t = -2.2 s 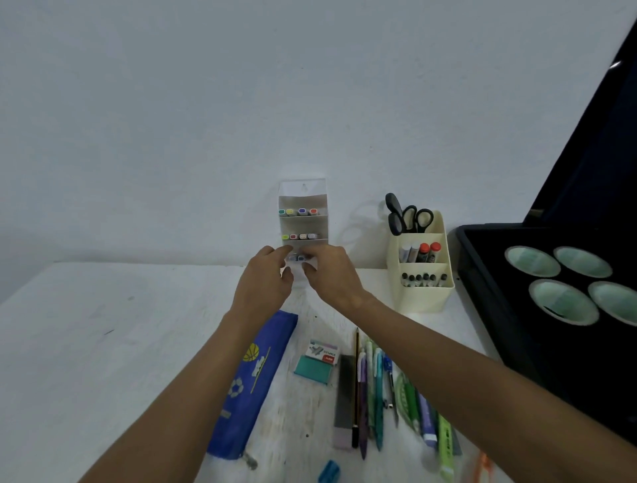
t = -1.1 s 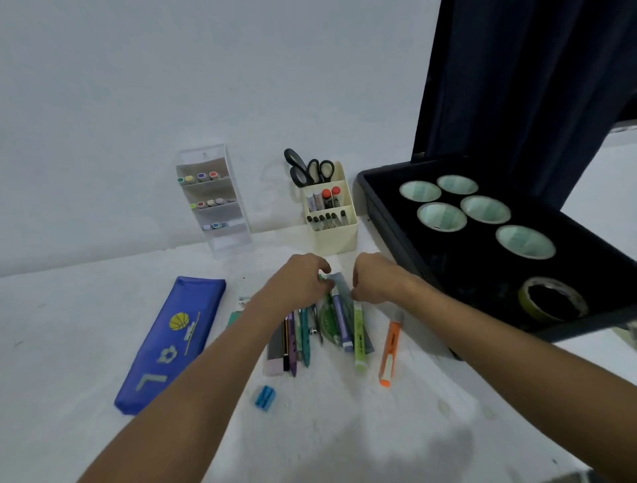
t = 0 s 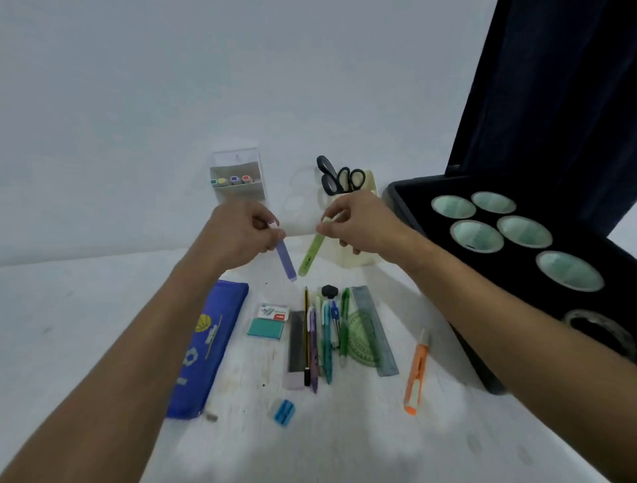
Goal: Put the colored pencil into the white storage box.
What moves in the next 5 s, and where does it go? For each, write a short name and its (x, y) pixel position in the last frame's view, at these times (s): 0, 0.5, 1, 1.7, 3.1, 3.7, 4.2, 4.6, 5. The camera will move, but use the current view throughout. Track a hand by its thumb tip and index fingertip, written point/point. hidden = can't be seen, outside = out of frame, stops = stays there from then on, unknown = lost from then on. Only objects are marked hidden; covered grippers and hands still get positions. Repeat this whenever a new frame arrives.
purple highlighter: (284, 255) (236, 212) (248, 229) stops
lime green highlighter: (313, 251) (262, 209) (261, 225) stops
orange highlighter: (417, 374) (417, 374) (417, 374) (417, 374) (303, 264) (253, 217) (255, 222) stops
left hand: (282, 233)/(275, 230) (239, 217)/(243, 212) (254, 228)/(256, 218) (290, 256)/(293, 246) (256, 295)/(256, 283) (250, 294)/(237, 274) (245, 294)/(237, 275) (242, 293)/(236, 275) (233, 298)/(228, 306)
right hand: (318, 224)/(322, 221) (266, 210)/(262, 202) (258, 226)/(253, 218) (319, 272)/(311, 265) (317, 240)/(320, 247) (268, 209)/(270, 217) (251, 220)/(256, 216) (274, 248)/(277, 233) (277, 314)/(274, 309)

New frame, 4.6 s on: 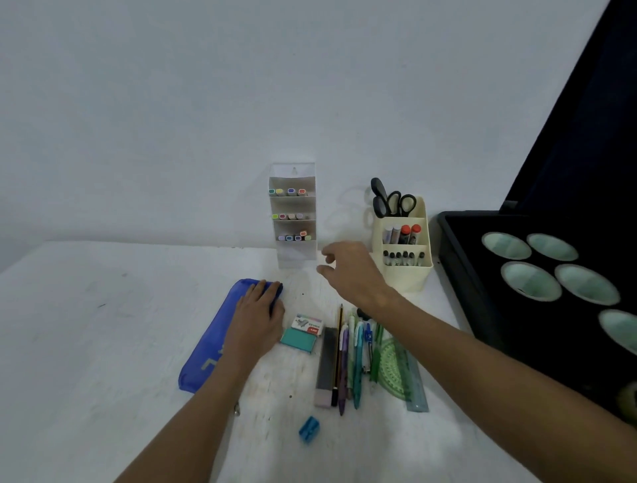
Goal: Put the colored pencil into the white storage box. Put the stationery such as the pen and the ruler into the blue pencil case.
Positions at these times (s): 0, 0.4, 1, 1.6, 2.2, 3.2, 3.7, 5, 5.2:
blue pencil case: (215, 337) (215, 337) (231, 343) (337, 305) (545, 363) (561, 380) (566, 376) (575, 376) (567, 366)
translucent gray ruler: (412, 376) (412, 376) (412, 376) (412, 376) (412, 376) (454, 345) hidden hidden hidden
green protractor: (393, 369) (393, 369) (393, 369) (393, 369) (393, 369) (393, 369) (404, 376) (462, 334) (464, 336)
left hand: (279, 301)/(276, 281) (271, 304)/(264, 310) (242, 358)/(224, 374) (289, 308)/(296, 309) (414, 323)/(414, 350) (441, 324)/(440, 342) (406, 348)/(387, 343) (439, 320)/(435, 323) (420, 309)/(416, 312)
right hand: (319, 262)/(323, 248) (314, 328)/(310, 322) (256, 361)/(256, 350) (323, 301)/(327, 284) (477, 321)/(467, 314) (475, 322)/(475, 331) (485, 321)/(478, 325) (483, 317)/(473, 322) (480, 315)/(471, 320)

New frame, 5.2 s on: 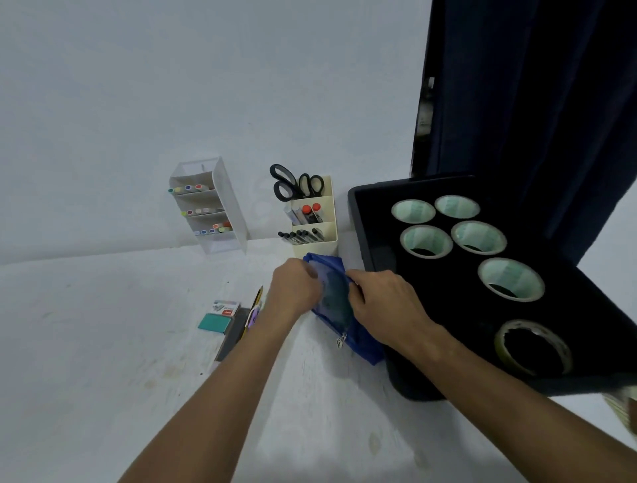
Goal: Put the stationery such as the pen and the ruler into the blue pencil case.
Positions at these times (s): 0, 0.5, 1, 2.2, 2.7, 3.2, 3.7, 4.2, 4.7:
blue pencil case: (342, 307) (338, 306) (340, 307) (337, 312) (331, 310) (330, 309) (334, 310) (341, 313) (328, 312)
dark green pen: hidden (293, 307) (321, 300) (328, 298) stops
black and yellow pencil: (253, 309) (253, 309) (253, 309) (241, 331) (244, 330) (242, 302) (306, 286) hidden hidden
left hand: (313, 280)/(313, 283) (279, 321)/(278, 322) (326, 288)/(320, 305) (240, 316)/(241, 320) (252, 294)/(245, 306) (249, 270)/(244, 280) (303, 267)/(293, 265) (323, 281)/(326, 289) (254, 313)/(253, 321)
right hand: (350, 277)/(350, 283) (348, 275)/(338, 257) (351, 277)/(349, 279) (340, 269)/(339, 264) (331, 258)/(323, 256) (332, 258)/(328, 268) (328, 257)/(322, 262) (329, 256)/(319, 259) (326, 263)/(322, 264)

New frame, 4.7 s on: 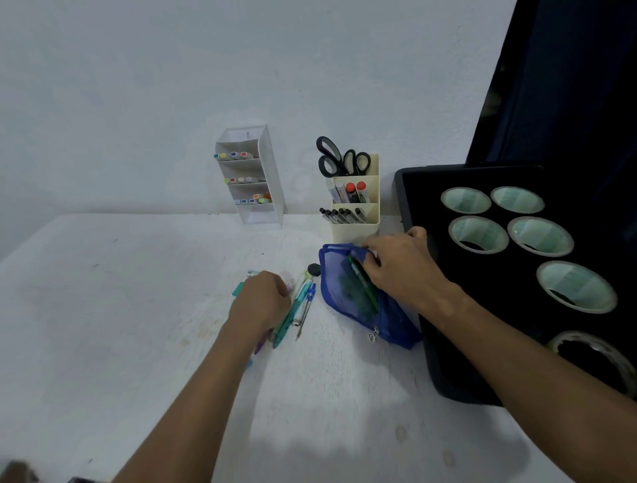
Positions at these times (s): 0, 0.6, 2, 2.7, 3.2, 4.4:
pale green pen: (298, 285) (299, 292) (361, 287) stops
teal pen: (290, 316) (290, 316) (297, 316) (355, 288) stops
purple pen: (262, 342) (262, 342) (262, 342) (262, 342) (262, 342) (344, 282)
left hand: (288, 288)/(286, 296) (289, 306)/(285, 300) (305, 308)/(296, 316) (350, 280)/(348, 289) (292, 282)/(295, 279) (352, 273)/(349, 285)

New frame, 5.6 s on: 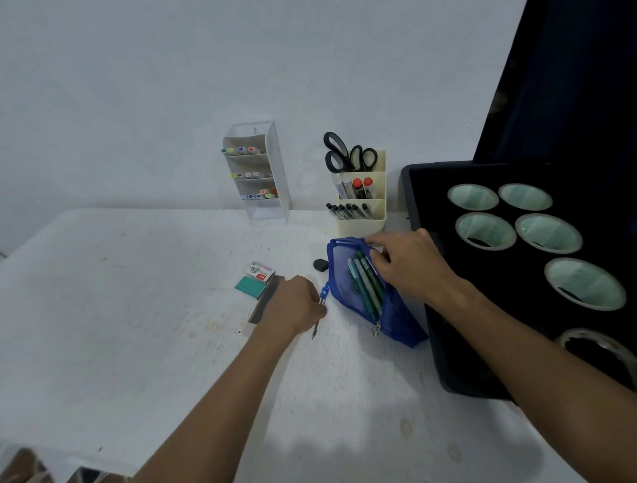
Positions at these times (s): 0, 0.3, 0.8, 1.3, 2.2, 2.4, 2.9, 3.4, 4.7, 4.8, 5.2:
blue and metal drawing compass: (320, 308) (310, 300) (367, 284) hidden hidden hidden hidden hidden hidden hidden hidden
long flat gray case: (264, 303) (264, 303) (264, 303) (264, 303) (291, 285) (326, 289) (362, 277) (370, 275) (370, 275) (370, 275) hidden
small black round eraser: (320, 265) (320, 265) (320, 265) (320, 265) (320, 265) (320, 265) (320, 265) (320, 265) (356, 250) stops
left hand: (325, 304)/(318, 305) (316, 297)/(312, 299) (365, 271)/(371, 277) (288, 275)/(289, 271) (297, 293)/(292, 291) (342, 281)/(338, 282) (360, 278)/(362, 285) (298, 273)/(299, 258) (353, 250)/(359, 247) (355, 256)/(361, 262) (363, 257)/(366, 252)

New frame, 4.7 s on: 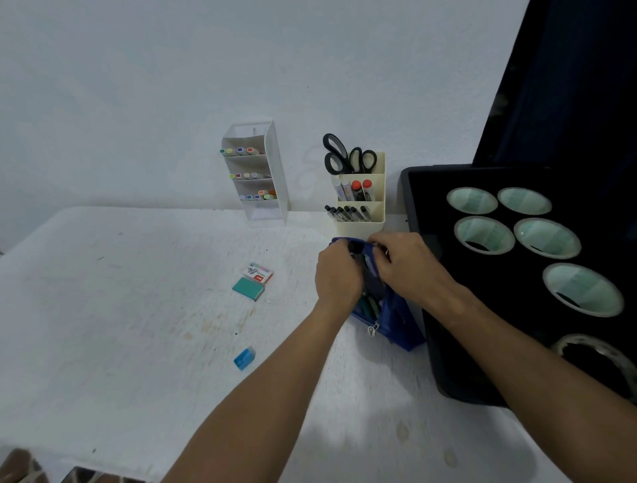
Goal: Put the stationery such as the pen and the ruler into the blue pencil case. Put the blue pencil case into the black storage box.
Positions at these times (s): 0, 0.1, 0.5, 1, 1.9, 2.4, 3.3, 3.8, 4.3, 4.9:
blue pencil case: (378, 296) (378, 296) (378, 296) (369, 297) (368, 300) (379, 300) (313, 282) (317, 260) (334, 252) (538, 191)
small blue sharpener: (244, 359) (244, 359) (244, 359) (252, 343) (265, 317) (367, 287) hidden hidden hidden hidden
left hand: (352, 253)/(357, 250) (354, 259)/(360, 265) (361, 260)/(364, 255) (305, 280)/(306, 268) (273, 319)/(268, 307) (371, 297)/(374, 294) (274, 261)/(284, 267) (355, 228)/(345, 228) (360, 210)/(363, 221) (399, 147)/(400, 163)
right hand: (376, 244)/(367, 245) (376, 244)/(367, 247) (376, 244)/(369, 247) (364, 249)/(361, 245) (360, 256)/(358, 246) (372, 249)/(368, 255) (316, 336)/(324, 256) (344, 242)/(343, 235) (366, 227)/(359, 219) outside

